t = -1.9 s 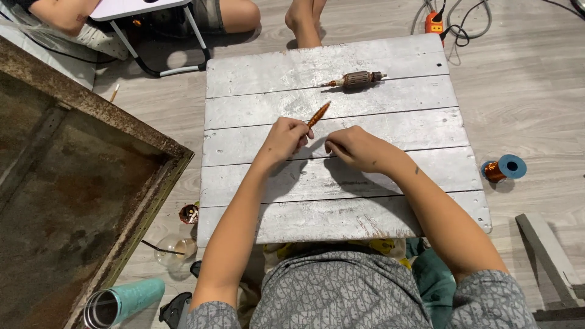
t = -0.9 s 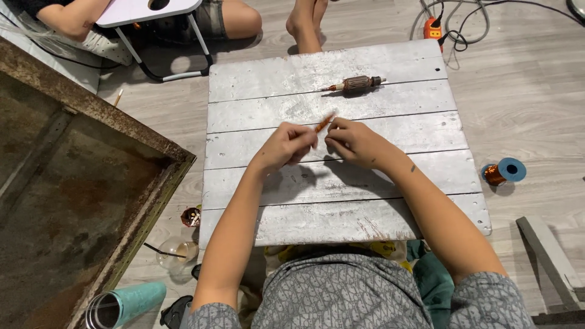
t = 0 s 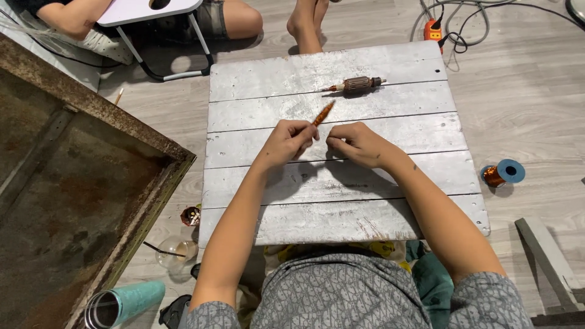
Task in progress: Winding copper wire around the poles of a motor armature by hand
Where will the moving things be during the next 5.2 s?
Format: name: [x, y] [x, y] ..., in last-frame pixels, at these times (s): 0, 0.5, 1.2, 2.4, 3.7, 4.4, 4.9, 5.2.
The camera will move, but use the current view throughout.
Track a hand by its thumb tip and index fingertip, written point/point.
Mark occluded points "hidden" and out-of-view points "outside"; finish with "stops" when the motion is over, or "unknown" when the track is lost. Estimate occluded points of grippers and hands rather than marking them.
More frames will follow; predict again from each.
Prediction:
thin metal rod wound with copper wire: [313, 126] [318, 163] [308, 117] [303, 113] [312, 114] [305, 109] [282, 99] [254, 97]
left hand: [316, 128]/[315, 144] [318, 166]/[314, 172] [319, 120]/[319, 126] [312, 115]/[314, 123] [323, 118]/[321, 124] [315, 110]/[315, 117] [290, 97]/[292, 104] [260, 93]/[262, 101]
right hand: [333, 139]/[335, 151] [328, 152]/[331, 151] [326, 138]/[324, 109] [342, 113]/[340, 109] [324, 128]/[327, 129] [320, 132]/[318, 130] [336, 159]/[332, 160] [365, 126]/[365, 119]

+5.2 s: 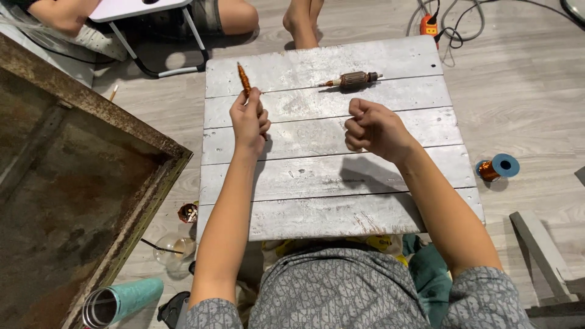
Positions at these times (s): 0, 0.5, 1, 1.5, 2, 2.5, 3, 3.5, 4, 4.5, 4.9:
thin metal rod wound with copper wire: [249, 92] [221, 95] [244, 101] [285, 113] [293, 117] [296, 118] [295, 117] [295, 118] [298, 120] [295, 120] [291, 118]
left hand: [255, 89]/[257, 97] [221, 83]/[225, 92] [257, 88]/[259, 92] [323, 115]/[313, 105] [327, 122]/[323, 117] [328, 129]/[324, 122] [327, 131]/[321, 121] [326, 128]/[325, 121] [325, 135]/[323, 130] [320, 128]/[318, 124] [316, 127]/[314, 123]
right hand: [361, 122]/[361, 115] [364, 95]/[381, 109] [367, 87]/[364, 98] [330, 118]/[324, 115] [326, 129]/[316, 114] [330, 122]/[323, 115] [328, 121]/[328, 121] [331, 122]/[324, 120] [325, 125]/[322, 129] [329, 133]/[329, 130] [330, 128]/[328, 127]

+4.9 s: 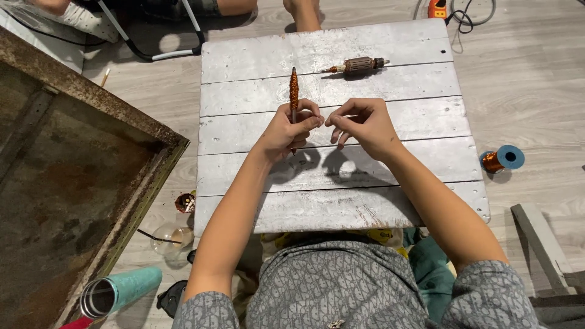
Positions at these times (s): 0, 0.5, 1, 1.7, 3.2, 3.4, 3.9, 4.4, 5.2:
thin metal rod wound with copper wire: [293, 110] [299, 111] [300, 111] [261, 91] [319, 115] [333, 131] [319, 114] [328, 142] [325, 143]
left hand: [319, 119]/[317, 115] [325, 120]/[323, 116] [323, 118]/[322, 115] [253, 73]/[268, 92] [327, 113]/[321, 121] [340, 130]/[333, 137] [320, 117]/[320, 128] [326, 145]/[326, 159] [326, 145]/[322, 160]
right hand: [334, 121]/[332, 120] [337, 113]/[331, 123] [339, 118]/[325, 118] [383, 92]/[400, 98] [334, 126]/[330, 129] [347, 128]/[333, 133] [345, 128]/[338, 135] [344, 121]/[337, 124] [340, 129]/[336, 131]

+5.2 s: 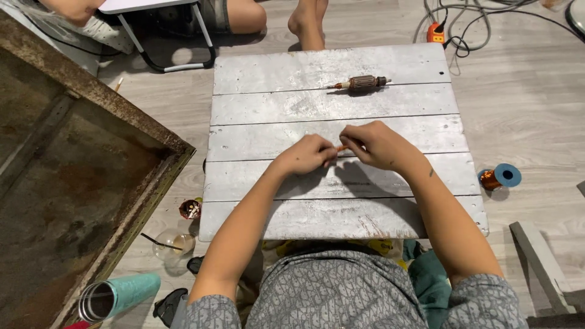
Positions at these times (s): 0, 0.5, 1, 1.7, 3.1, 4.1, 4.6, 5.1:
thin metal rod wound with copper wire: [333, 151] [331, 142] [335, 150] [326, 132] [337, 129] [327, 124] [333, 161] [325, 124]
left hand: [333, 153]/[329, 168] [333, 140]/[329, 152] [334, 153]/[335, 163] [322, 136]/[328, 143] [337, 135]/[340, 143] [329, 123]/[323, 142] [336, 159]/[321, 173] [326, 122]/[323, 140]
right hand: [347, 138]/[344, 140] [358, 131]/[345, 133] [345, 137]/[345, 135] [350, 132]/[348, 132] [358, 138]/[355, 136] [344, 133]/[350, 142] [356, 136]/[348, 139] [349, 135]/[343, 141]

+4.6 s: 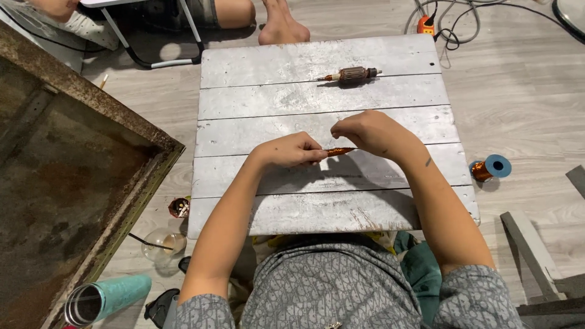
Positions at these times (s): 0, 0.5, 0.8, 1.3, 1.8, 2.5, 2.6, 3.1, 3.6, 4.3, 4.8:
thin metal rod wound with copper wire: [321, 154] [312, 117] [322, 156] [318, 122] [326, 152] [321, 130] [320, 128] [304, 113] [305, 114] [304, 104] [306, 102]
left hand: [324, 153]/[309, 167] [313, 115]/[310, 134] [327, 159]/[316, 170] [322, 120]/[317, 139] [324, 156]/[317, 167] [324, 124]/[321, 141] [323, 124]/[323, 136] [300, 98]/[311, 106] [295, 98]/[307, 105] [298, 95]/[308, 97] [295, 92]/[305, 93]
right hand: [344, 130]/[335, 132] [336, 128]/[331, 135] [341, 129]/[332, 134] [334, 132]/[327, 141] [332, 145]/[333, 148] [330, 132]/[331, 131] [329, 130]/[330, 131] [313, 136]/[307, 120] [317, 134]/[305, 139] [325, 125]/[321, 120] [324, 120]/[325, 113]

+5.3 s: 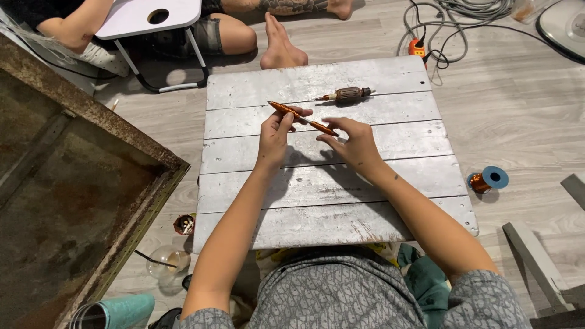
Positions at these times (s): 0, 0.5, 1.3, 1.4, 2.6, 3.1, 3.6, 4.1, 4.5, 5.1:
thin metal rod wound with copper wire: [303, 120] [312, 131] [309, 129] [310, 132] stops
left hand: [290, 114]/[302, 112] [307, 123]/[317, 123] [309, 119]/[318, 122] [312, 122]/[319, 125] stops
right hand: [319, 136]/[322, 119] [322, 140]/[315, 152] [315, 137]/[323, 161] [314, 144]/[323, 163] [314, 148]/[308, 160] [315, 150]/[306, 151] [315, 152]/[308, 151] [313, 150]/[305, 150] [313, 154]/[310, 148] [316, 151]/[307, 151]

